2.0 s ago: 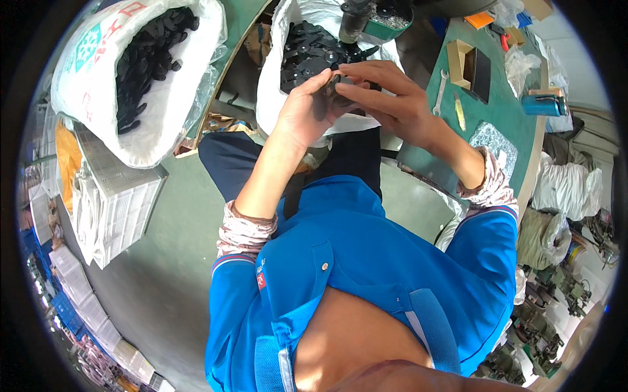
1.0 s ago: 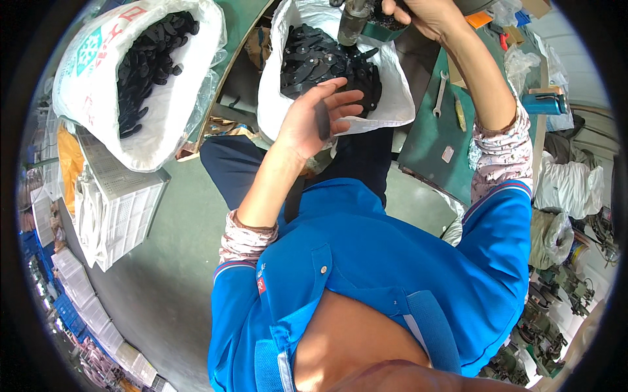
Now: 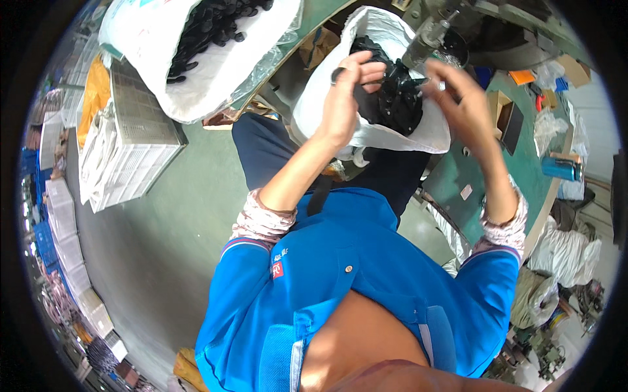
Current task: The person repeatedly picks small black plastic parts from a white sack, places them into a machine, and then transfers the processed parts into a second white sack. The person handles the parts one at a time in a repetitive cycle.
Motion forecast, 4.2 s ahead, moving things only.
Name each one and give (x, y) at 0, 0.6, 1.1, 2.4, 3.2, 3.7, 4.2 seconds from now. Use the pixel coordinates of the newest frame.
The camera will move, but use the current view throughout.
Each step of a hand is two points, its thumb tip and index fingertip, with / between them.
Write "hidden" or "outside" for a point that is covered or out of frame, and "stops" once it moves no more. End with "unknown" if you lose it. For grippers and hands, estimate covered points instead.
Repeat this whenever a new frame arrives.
white sack with printed logo: (196, 44) (196, 44) (204, 38) (213, 47) (206, 45) (206, 42) (201, 41)
black plastic lever part: (349, 83) (379, 90) outside (348, 13) (308, 17) (303, 12) (325, 0)
left hand: (349, 62)/(370, 57) (303, 93)/(301, 72) (177, 87)/(156, 78) (221, 131)/(222, 123) (191, 107)/(186, 103) (195, 95)/(190, 93) (182, 97)/(176, 97)
right hand: (426, 87)/(429, 63) (368, 104)/(361, 91) outside (336, 18)/(339, 19) (298, 9)/(298, 9) (292, 6)/(292, 5) outside

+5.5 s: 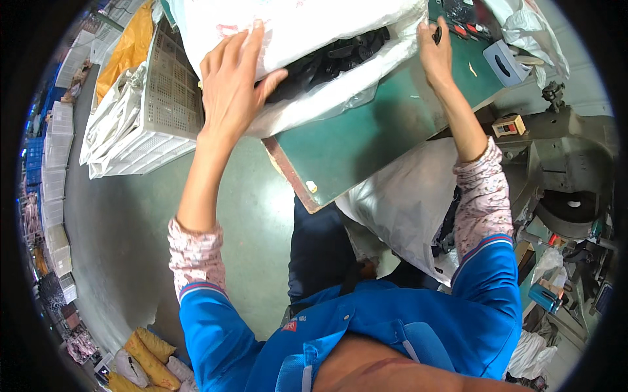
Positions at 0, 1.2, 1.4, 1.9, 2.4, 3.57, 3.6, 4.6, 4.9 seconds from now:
white sack with printed logo: (304, 54) (285, 44) (283, 56) (289, 52) (292, 54) (303, 80) (304, 85) (328, 115) (328, 115)
black plastic lever part: (437, 34) (391, 64) (388, 80) (392, 12) (411, 15) (363, 158) (368, 164) (415, 279) (396, 274)
left hand: (274, 68)/(255, 33) (263, 114)/(262, 104) (253, 136)/(258, 121) (237, 45)/(216, 36) (214, 25)/(201, 19) (253, 58)/(256, 47) (254, 61)/(257, 50) (297, 105)/(281, 51) (299, 109)/(295, 57)
right hand: (421, 23)/(435, 18) (377, 56)/(372, 48) (375, 77)/(371, 71) outside (398, 4)/(397, 2) (350, 157)/(344, 170) (352, 162)/(346, 174) (399, 277)/(390, 273) (382, 273)/(374, 272)

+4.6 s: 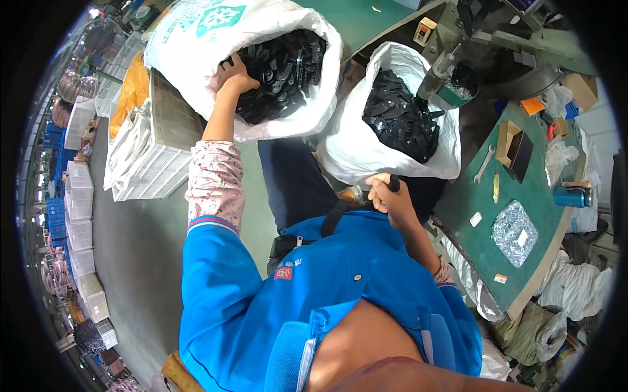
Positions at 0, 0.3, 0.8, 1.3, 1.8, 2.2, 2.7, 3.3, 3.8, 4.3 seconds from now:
black plastic lever part: (394, 183) (373, 183) (372, 177) (365, 179) (399, 118) (412, 133) (479, 87) hidden hidden hidden
handful of black plastic parts: hidden hidden (245, 65) (254, 90) (309, 109) (367, 131) (384, 112) (385, 115) (391, 120) (390, 115)
black plastic lever part: hidden hidden hidden hidden hidden hidden hidden (452, 68) (440, 85) hidden
left hand: (253, 83)/(233, 54) (256, 85)/(242, 54) (262, 61)/(243, 49) (248, 77)/(246, 64) (298, 110)/(323, 88) (356, 123)/(392, 115) (384, 97)/(397, 91) (383, 94)/(393, 92) (392, 97)/(398, 101) (391, 94)/(398, 97)
right hand: (375, 183)/(367, 185) (357, 184)/(351, 188) (354, 181)/(349, 179) (351, 184)/(351, 174) (398, 128)/(394, 116) (416, 130)/(404, 104) (475, 51)/(471, 42) (455, 74)/(447, 70) (452, 102)/(455, 96) (426, 142)/(424, 121)

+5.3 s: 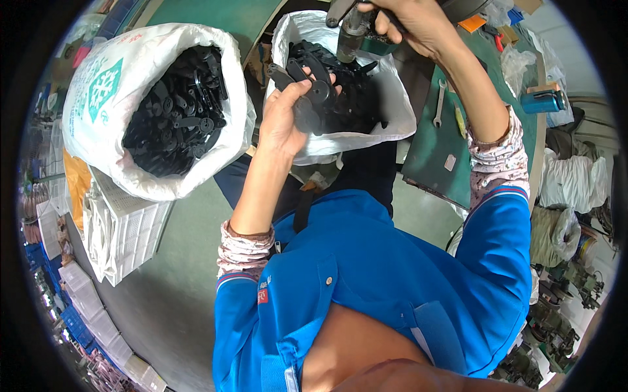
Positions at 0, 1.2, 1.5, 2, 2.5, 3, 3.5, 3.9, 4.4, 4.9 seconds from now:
handful of black plastic parts: (309, 93) (308, 106) (323, 116) (323, 104) (330, 111) (326, 104) (325, 108) (328, 103) (330, 98) hidden
black plastic lever part: hidden (371, 106) (371, 100) (396, 24) hidden hidden hidden hidden hidden hidden
black plastic lever part: hidden hidden hidden hidden hidden (369, 121) (404, 38) (385, 16) hidden hidden
left hand: (306, 83)/(312, 73) (305, 80)/(310, 82) (327, 85)/(338, 94) (311, 83)/(330, 81) (322, 85)/(338, 88) (305, 75)/(322, 80) (312, 88)/(331, 82) (313, 95)/(315, 85) (316, 89)/(317, 84) (329, 97)/(329, 86)
right hand: outside (370, 110)/(354, 90) (364, 113)/(338, 96) outside (365, 95)/(347, 71) (371, 101)/(353, 93) (396, 7)/outside outside (358, 108)/(349, 94) (373, 74)/(361, 61)

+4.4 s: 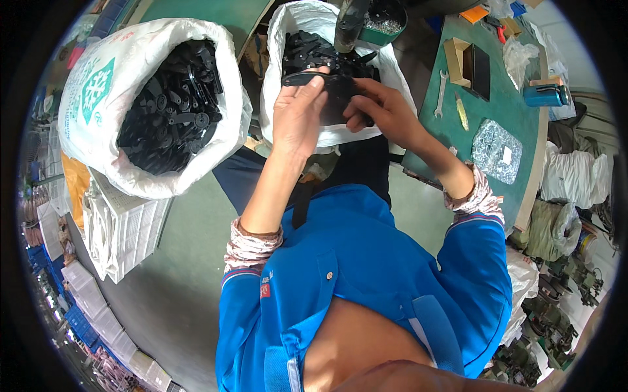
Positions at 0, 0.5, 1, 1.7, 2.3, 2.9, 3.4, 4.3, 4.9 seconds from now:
black plastic lever part: hidden (351, 72) (329, 6) hidden hidden hidden hidden hidden hidden
handful of black plastic parts: hidden hidden hidden hidden hidden (154, 119) (200, 138) (299, 117) (303, 115)
left hand: (314, 79)/(315, 74) (327, 88)/(327, 77) (274, 100)/(276, 74) (265, 106)/(254, 80) (178, 74)/(153, 68) (142, 99)/(138, 100) (183, 128)/(185, 112) (289, 87)/(295, 76) (284, 79)/(311, 76)
right hand: (358, 98)/(349, 84) (373, 64)/(360, 51) outside outside (331, 146)/(324, 135) (322, 151)/(314, 142) (312, 138)/(305, 129) (332, 121)/(312, 105) outside

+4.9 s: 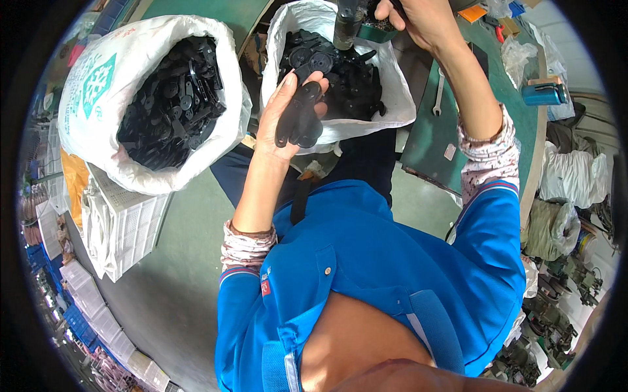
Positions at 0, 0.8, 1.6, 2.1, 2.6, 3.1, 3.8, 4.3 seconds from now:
handful of black plastic parts: (300, 113) (314, 123) (311, 113) (325, 122) (325, 116) (318, 112) (306, 108) hidden
black plastic lever part: hidden (373, 78) (395, 9) hidden hidden hidden hidden hidden
black plastic lever part: hidden hidden hidden (336, 77) (346, 94) (396, 10) hidden hidden
black plastic lever part: hidden hidden hidden hidden hidden hidden (389, 46) (375, 18)
left hand: (282, 77)/(308, 74) (305, 83)/(323, 71) (313, 101)/(313, 73) (332, 93)/(331, 77) (322, 82)/(328, 86) (300, 80)/(311, 66) (285, 79)/(302, 68) (324, 84)/(351, 83)
right hand: outside (374, 57)/(356, 56) outside (344, 77)/(339, 63) (342, 91)/(327, 77) outside (368, 68)/(364, 52) (372, 9)/outside

